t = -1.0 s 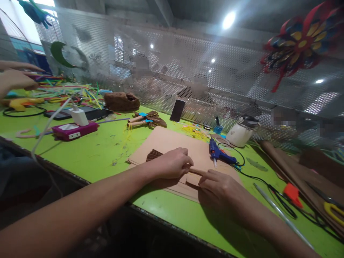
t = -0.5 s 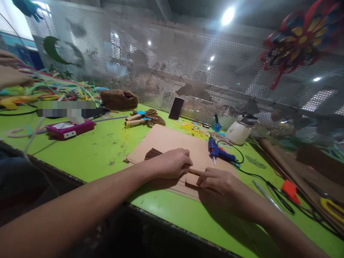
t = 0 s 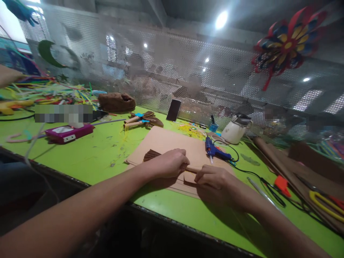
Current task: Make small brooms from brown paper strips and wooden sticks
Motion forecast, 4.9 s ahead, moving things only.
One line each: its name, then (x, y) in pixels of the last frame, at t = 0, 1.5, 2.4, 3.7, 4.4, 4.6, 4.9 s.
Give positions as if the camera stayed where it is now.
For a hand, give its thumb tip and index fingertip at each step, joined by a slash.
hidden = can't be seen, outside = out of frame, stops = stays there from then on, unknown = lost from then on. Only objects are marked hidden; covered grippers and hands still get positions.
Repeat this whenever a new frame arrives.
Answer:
right hand: (199, 186)/(200, 195) (202, 179)/(203, 176) (206, 177)/(205, 180) (199, 187)/(205, 195) (197, 187)/(199, 193) (196, 187)/(200, 194) (194, 186)/(199, 194)

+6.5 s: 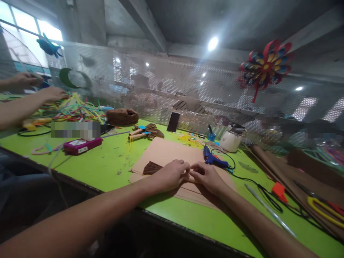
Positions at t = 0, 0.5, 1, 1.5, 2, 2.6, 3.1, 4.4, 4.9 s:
left hand: (190, 175)/(189, 175) (191, 178)/(189, 178) (188, 178)/(185, 181) (187, 178)/(187, 179) (188, 176)/(189, 179) (192, 179)/(188, 181) (190, 175)/(188, 174) (188, 175)/(183, 177) (186, 171)/(185, 171)
right hand: (191, 172)/(190, 172) (194, 179)/(197, 185) (193, 179)/(196, 182) (193, 180)/(198, 183) (195, 179)/(199, 184) (196, 182)/(195, 181) (197, 177)/(195, 182) (198, 179)/(197, 178) (197, 175)/(198, 181)

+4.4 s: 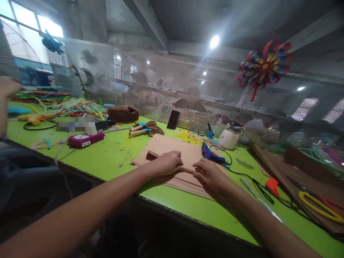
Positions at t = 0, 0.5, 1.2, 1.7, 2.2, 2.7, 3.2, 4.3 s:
brown paper broom with yellow string: (176, 166) (176, 163) (178, 160) (176, 161) (180, 153) (195, 136) (191, 132) (170, 121)
left hand: (186, 168)/(180, 171) (183, 165)/(183, 165) (184, 163)/(183, 162) (185, 164)/(181, 165) (187, 159)/(190, 157) (201, 146)/(205, 144) (195, 142)/(198, 145) (174, 123)/(175, 126)
right hand: (195, 173)/(194, 172) (194, 168)/(195, 175) (192, 166)/(193, 171) (193, 169)/(194, 170) (197, 163)/(200, 170) (205, 152)/(199, 159) (197, 153)/(189, 163) (192, 165)/(194, 179)

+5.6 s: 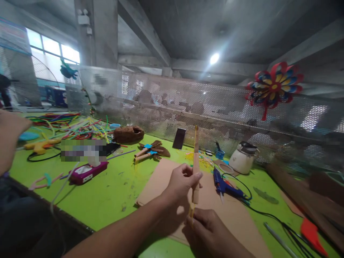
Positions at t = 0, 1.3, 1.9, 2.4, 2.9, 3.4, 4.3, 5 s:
brown paper broom with yellow string: (196, 169) (195, 163) (199, 164) (202, 165) (202, 163) (202, 166) (204, 169) (200, 169)
left hand: (205, 174)/(194, 176) (200, 168)/(198, 171) (206, 175)/(199, 177) (207, 177)/(207, 180) (207, 178)/(204, 180) (208, 178)/(207, 183) (208, 179)/(211, 183) (205, 176)/(207, 179)

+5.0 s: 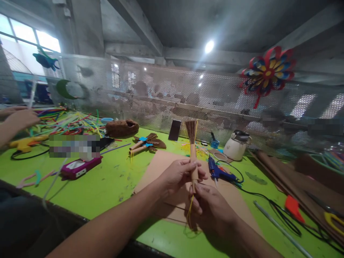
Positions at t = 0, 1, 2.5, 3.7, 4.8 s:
brown paper broom with yellow string: (193, 158) (181, 157) (181, 156) (184, 156) (189, 157)
left hand: (199, 164)/(200, 166) (188, 158)/(187, 161) (189, 160)/(190, 164) (191, 161)/(192, 164) (196, 164)/(198, 170)

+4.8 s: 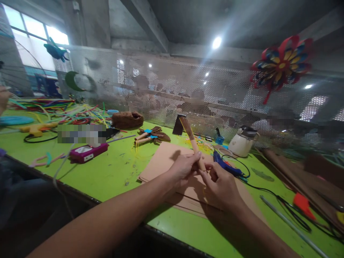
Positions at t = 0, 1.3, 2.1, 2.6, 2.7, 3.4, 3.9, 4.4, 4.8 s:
brown paper broom with yellow string: (195, 146) (194, 144) (194, 146) (184, 140) (183, 139) (185, 142) (179, 140) (185, 141) (189, 142)
left hand: (201, 154)/(204, 159) (201, 152)/(205, 156) (199, 153)/(201, 155) (190, 144)/(193, 146) (189, 143)/(193, 145) (190, 144)/(192, 147) (185, 142)/(186, 145) (191, 144)/(192, 146) (194, 146)/(197, 150)
right hand: (202, 171)/(201, 169) (208, 170)/(203, 170) (209, 167)/(211, 175) (204, 175)/(208, 182) (206, 177)/(210, 183) (207, 181)/(208, 189) (207, 178)/(202, 171) (189, 178)/(190, 181) (217, 169)/(213, 177)

